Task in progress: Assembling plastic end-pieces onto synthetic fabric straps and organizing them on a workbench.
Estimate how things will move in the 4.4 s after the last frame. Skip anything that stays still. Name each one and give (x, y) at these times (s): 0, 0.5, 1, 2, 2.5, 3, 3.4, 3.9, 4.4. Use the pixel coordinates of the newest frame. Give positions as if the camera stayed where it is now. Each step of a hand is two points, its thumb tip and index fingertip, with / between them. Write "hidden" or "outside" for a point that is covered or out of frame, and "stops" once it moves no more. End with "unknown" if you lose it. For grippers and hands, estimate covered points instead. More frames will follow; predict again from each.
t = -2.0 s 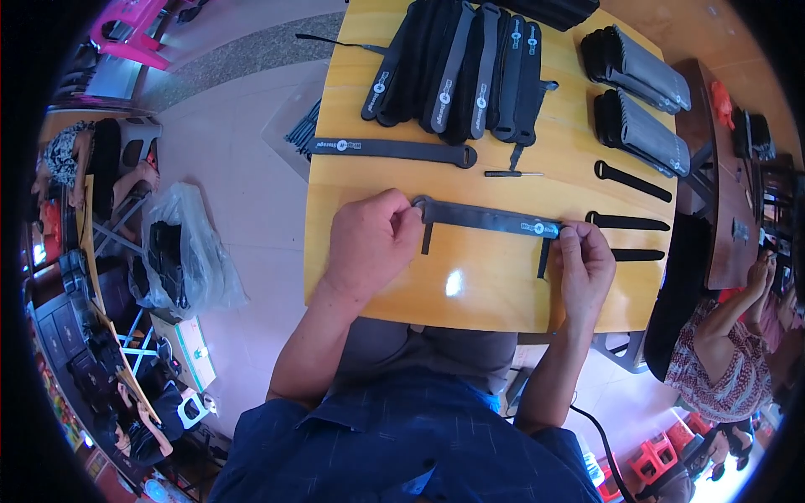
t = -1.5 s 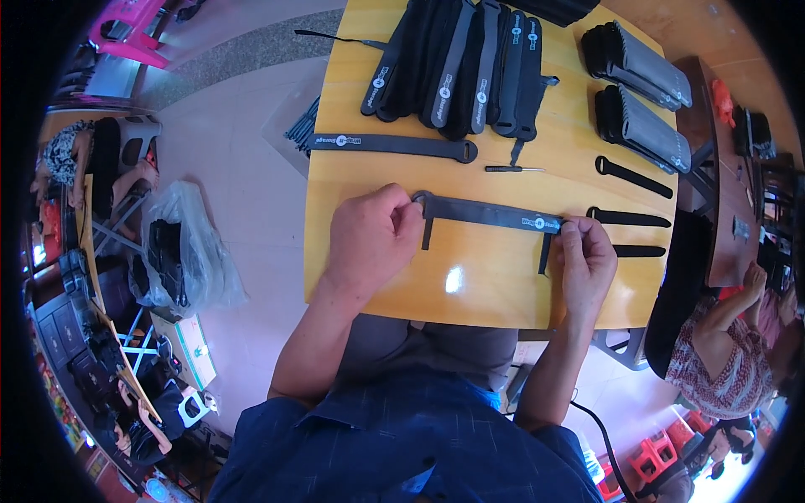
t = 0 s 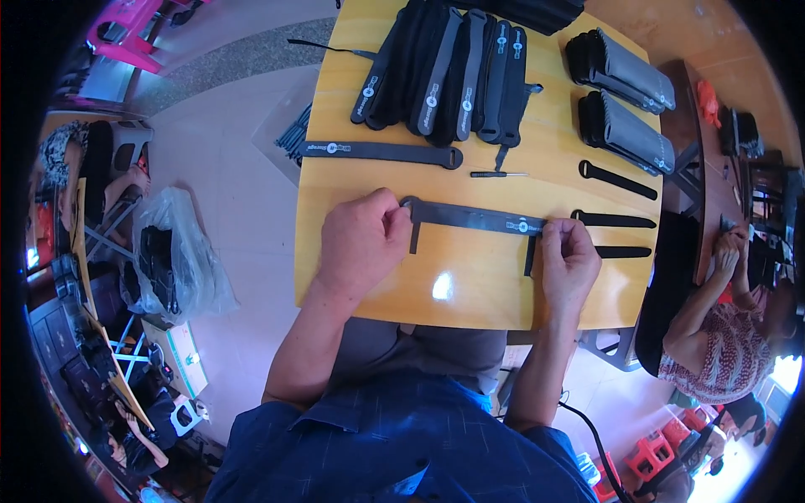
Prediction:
gray and black fabric strap with logo: (618, 251) (618, 251) (618, 251) (618, 251) (618, 251) (618, 251) (618, 251) (628, 252) (592, 305)
left hand: (405, 212)/(394, 222) (403, 206)/(390, 216) (435, 250)/(439, 199) (439, 255)/(423, 185) (424, 255)/(409, 189) (422, 253)/(408, 190) (417, 253)/(407, 190) (412, 278)/(403, 220) (431, 326)/(439, 294)
right hand: (551, 224)/(550, 227) (547, 221)/(555, 218) (450, 251)/(455, 205) (490, 248)/(533, 200) (442, 257)/(472, 204) (432, 251)/(465, 199) (453, 254)/(492, 202) (573, 255)/(597, 234) (540, 313)/(560, 292)

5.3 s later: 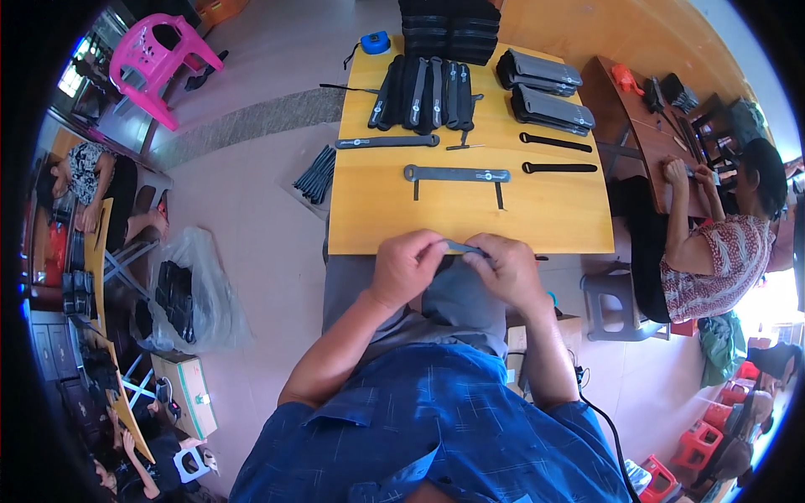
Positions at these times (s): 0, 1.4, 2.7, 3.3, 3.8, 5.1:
gray and black fabric strap with logo: (467, 249) (458, 182) stops
left hand: (443, 247)/(441, 243) (405, 185)/(400, 195) stops
right hand: (469, 256)/(473, 247) (516, 189)/(512, 189) (515, 188)/(513, 190) (513, 187)/(511, 190) (511, 190)/(511, 189) (506, 183)/(510, 184)

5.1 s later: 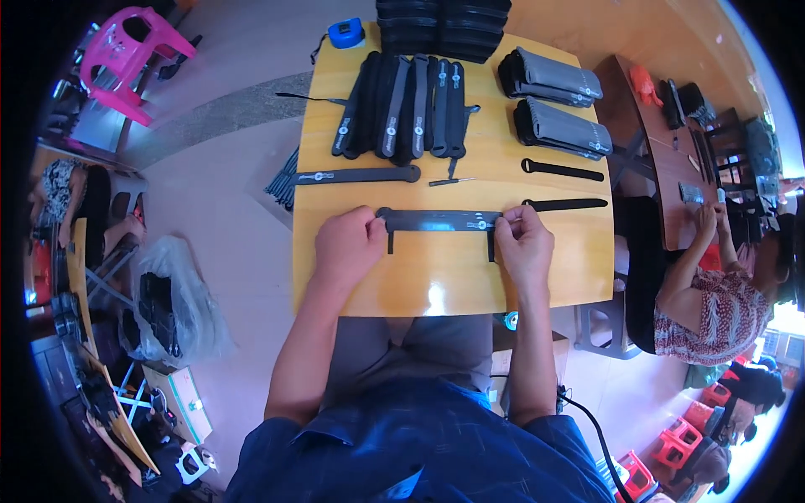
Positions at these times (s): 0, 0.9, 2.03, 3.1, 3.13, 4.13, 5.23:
gray and black fabric strap with logo: (566, 204) (566, 204) (566, 204) (566, 204) (566, 204) (521, 267) (500, 282)
left hand: (378, 220)/(370, 229) (451, 270)/(448, 219) (412, 261)/(391, 211) (408, 262)/(389, 213) (407, 263)/(389, 214) (328, 357)/(337, 359) (309, 349)/(311, 339)
right hand: (500, 220)/(505, 221) (452, 244)/(454, 208) (443, 255)/(465, 210) (522, 217)/(535, 189) (524, 215)/(535, 188) (506, 265)/(509, 256) (479, 272)/(481, 266)

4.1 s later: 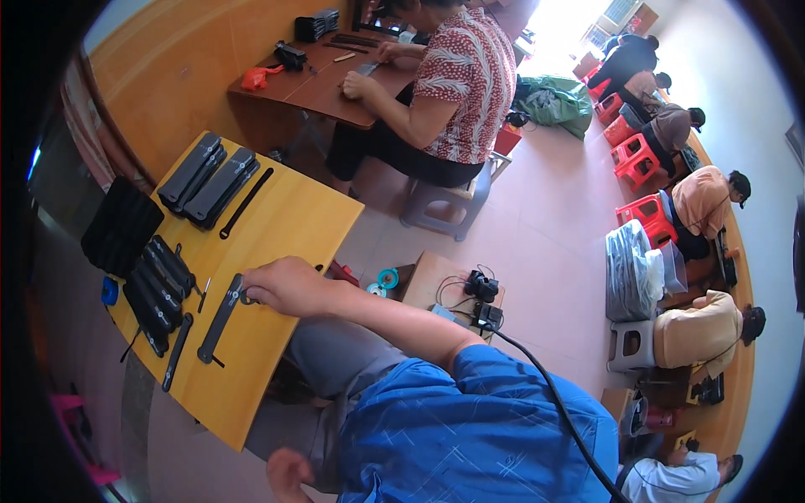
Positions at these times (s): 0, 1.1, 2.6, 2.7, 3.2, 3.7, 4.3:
gray and black fabric strap with logo: (244, 292) (236, 316) (243, 364) (243, 356) (234, 329) stops
left hand: (298, 457)/(305, 452) (306, 468)/(304, 462) (233, 390)/(237, 391) (230, 387)/(233, 388) (221, 371)/(226, 375) (217, 369)/(220, 374) (217, 365)/(220, 373)
right hand: (251, 298)/(252, 291) (240, 322)/(242, 317) (262, 340)/(259, 335) (265, 323)/(264, 320) (260, 280)/(257, 279) (259, 276)/(258, 273) (260, 274)/(261, 271)

